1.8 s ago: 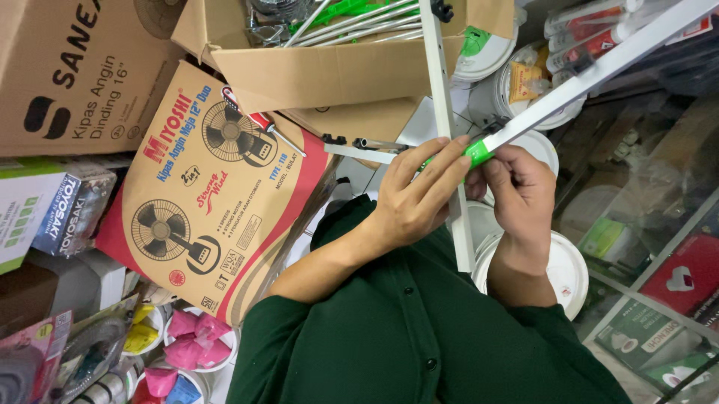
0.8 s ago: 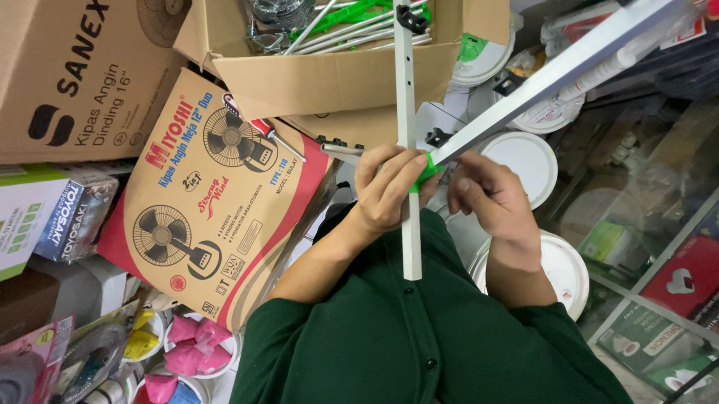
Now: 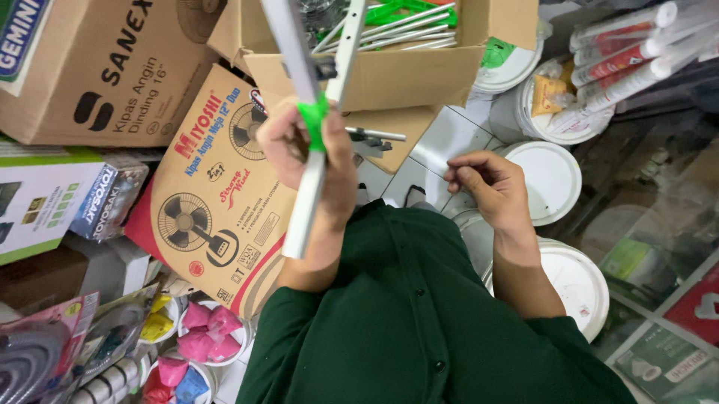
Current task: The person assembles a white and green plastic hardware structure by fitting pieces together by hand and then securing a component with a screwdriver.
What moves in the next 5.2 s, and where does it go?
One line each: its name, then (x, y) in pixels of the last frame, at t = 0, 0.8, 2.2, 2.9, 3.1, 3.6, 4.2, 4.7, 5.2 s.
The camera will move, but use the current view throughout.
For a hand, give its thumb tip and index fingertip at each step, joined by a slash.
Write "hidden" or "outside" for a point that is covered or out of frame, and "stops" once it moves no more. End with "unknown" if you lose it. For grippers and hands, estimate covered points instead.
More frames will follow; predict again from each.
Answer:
white antenna frame with green connector: (316, 123) (318, 134) (403, 162) (402, 165) stops
left hand: (330, 114)/(297, 109) (339, 128)/(302, 118) (420, 165)/(429, 146) (391, 177)/(406, 157) (404, 168)/(413, 155) (406, 168)/(414, 162) (410, 168)/(418, 171) (415, 171)/(417, 178) (415, 170)/(415, 171)
right hand: (462, 169)/(454, 164) (442, 153)/(438, 146) (466, 145)/(436, 155) (453, 152)/(433, 158) (447, 151)/(429, 155) (443, 151)/(431, 154) (441, 156)/(433, 163) (468, 179)/(456, 173) (429, 166)/(433, 160)

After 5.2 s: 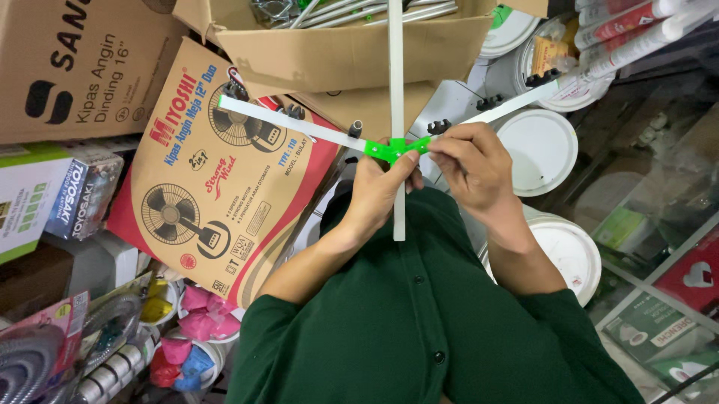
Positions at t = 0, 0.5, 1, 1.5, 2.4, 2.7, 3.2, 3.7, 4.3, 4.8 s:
white antenna frame with green connector: (398, 149) (398, 148) (400, 148) (398, 147) (400, 149) (399, 149) (400, 149) (403, 147) (400, 147) (376, 157)
left hand: (415, 153)/(415, 153) (411, 154)/(414, 150) (413, 155)/(416, 151) (412, 154)/(417, 150) (418, 166)/(418, 149) (417, 163)/(418, 148) (416, 164)/(416, 150) (417, 161)/(419, 149) (416, 163)/(421, 153) (362, 184)/(352, 170)
right hand: (431, 150)/(436, 144) (425, 151)/(423, 142) (427, 153)/(427, 140) (427, 158)/(430, 137) (426, 148)/(431, 139) (428, 153)/(437, 143) (433, 160)/(445, 146) (444, 164)/(450, 143) (455, 170)/(441, 151) (409, 163)/(395, 148)

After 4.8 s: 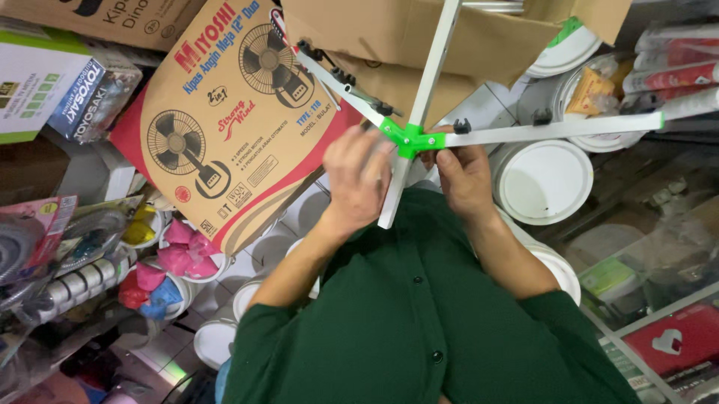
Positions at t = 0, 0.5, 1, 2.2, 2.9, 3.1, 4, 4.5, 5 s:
white antenna frame with green connector: (411, 139) (379, 132) (330, 117) (326, 83) (317, 94) (317, 101) (320, 102) (299, 90) (287, 81)
American flag pattern screwdriver: (299, 54) (299, 54) (278, 47) (501, 138) (482, 73) (433, 35) (447, 33) (526, 100) (484, 137)
left hand: (392, 163)/(389, 146) (388, 151)/(412, 134) (346, 128)/(350, 110) (341, 90)/(308, 55) (333, 93)/(300, 72) (334, 97)/(308, 79) (339, 89)/(305, 74) (318, 82)/(279, 68) (304, 77)/(268, 62)
right hand: (444, 153)/(432, 135) (346, 122)/(348, 113) (308, 108)/(311, 94) (540, 191)/(566, 153) (434, 69)/(450, 21) (319, 35)/(331, 17) (330, 39)/outside (624, 60)/(592, 56) (458, 179)/(487, 136)

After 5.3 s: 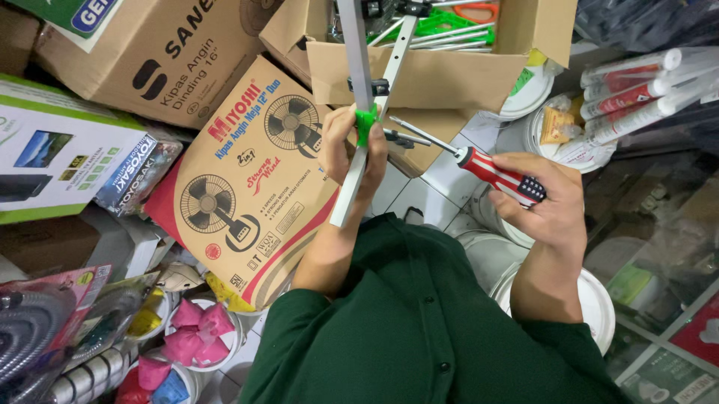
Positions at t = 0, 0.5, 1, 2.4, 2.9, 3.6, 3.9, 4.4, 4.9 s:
white antenna frame with green connector: (365, 123) (369, 126) (371, 125) (379, 127) (383, 128) (387, 128) (386, 128) (392, 128) (405, 117)
American flag pattern screwdriver: (485, 168) (478, 168) (478, 166) (498, 148) (506, 143) (507, 149) (508, 147) (519, 146) (524, 135)
left hand: (375, 122)/(355, 109) (379, 125)/(359, 112) (383, 126)/(360, 110) (389, 125)/(368, 110) (394, 125)/(374, 112) (396, 125)/(376, 110) (400, 126)/(376, 113) (404, 128)/(376, 115) (416, 141)/(388, 100)
right hand: (492, 193)/(500, 160) (484, 194)/(493, 162) (489, 190)/(493, 160) (540, 163)/(552, 131) (548, 158)/(567, 131) (531, 169)/(568, 140) (534, 170)/(578, 143) (544, 166)/(584, 143) (558, 158)/(591, 141)

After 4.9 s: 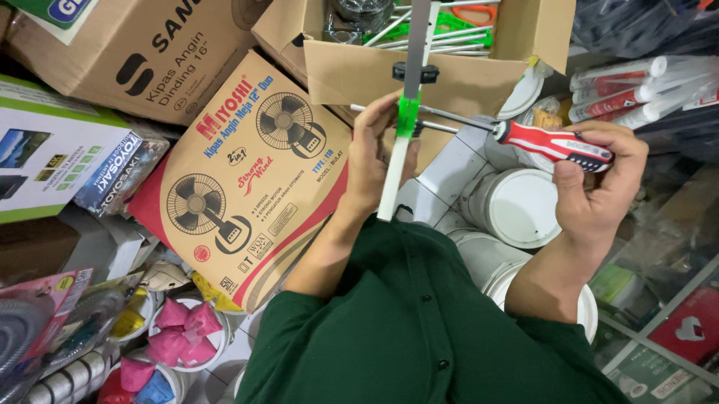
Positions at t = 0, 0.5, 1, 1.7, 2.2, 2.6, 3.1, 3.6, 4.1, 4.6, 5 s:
white antenna frame with green connector: (407, 116) (430, 124) (418, 126) (420, 127) (412, 123) (405, 121) (388, 119) (381, 124) (376, 119) stops
American flag pattern screwdriver: (526, 137) (538, 145) (554, 137) (532, 150) (525, 148) (519, 152) (501, 150) (494, 146) (489, 140) stops
left hand: (417, 141)/(390, 97) (408, 124)/(407, 111) (406, 121)/(408, 113) (406, 124)/(411, 115) (405, 125)/(402, 106) (416, 128)/(402, 112) (399, 118)/(386, 106) (391, 118)/(377, 113) (384, 116)/(374, 112) stops
right hand: (560, 161)/(592, 145) (574, 169)/(600, 154) (608, 151)/(635, 130) (572, 160)/(588, 144) (570, 168)/(580, 150) (555, 171)/(572, 156) (520, 182)/(552, 150) (527, 164)/(551, 136) (530, 152)/(538, 130) (523, 158)/(542, 132) (522, 163)/(554, 133)

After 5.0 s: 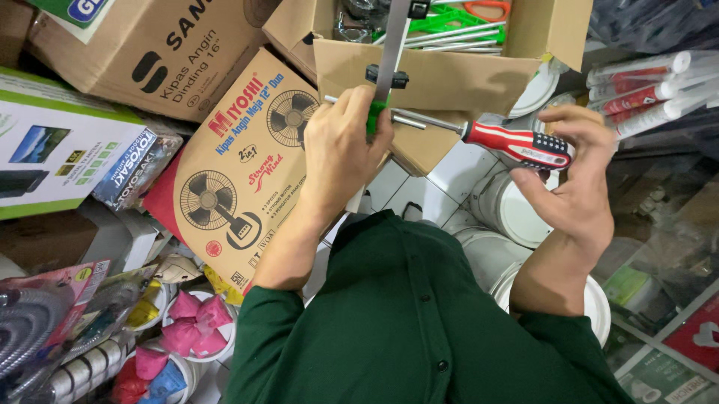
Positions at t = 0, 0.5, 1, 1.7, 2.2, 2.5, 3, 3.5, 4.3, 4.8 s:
white antenna frame with green connector: (376, 113) (374, 115) (377, 117) (373, 117) (377, 117) (375, 117) (376, 114) (376, 117) (377, 115) (392, 115)
American flag pattern screwdriver: (492, 137) (489, 137) (491, 140) (489, 138) (493, 139) (493, 137) (493, 139) (495, 138) (493, 145) (508, 136)
left hand: (386, 112)/(375, 100) (382, 112)/(371, 105) (385, 114)/(375, 105) (383, 114)/(372, 108) (387, 115)/(376, 107) (387, 115)/(376, 107) (385, 112)/(374, 105) (385, 114)/(375, 106) (389, 111)/(378, 103) (381, 97)/(380, 95)
right hand: (526, 158)/(559, 127) (522, 159)/(551, 127) (525, 159)/(556, 133) (527, 153)/(537, 130) (527, 154)/(548, 133) (534, 150)/(548, 128) (514, 166)/(556, 135) (528, 161)/(555, 137) (523, 165)/(551, 139) (553, 149)/(563, 138)

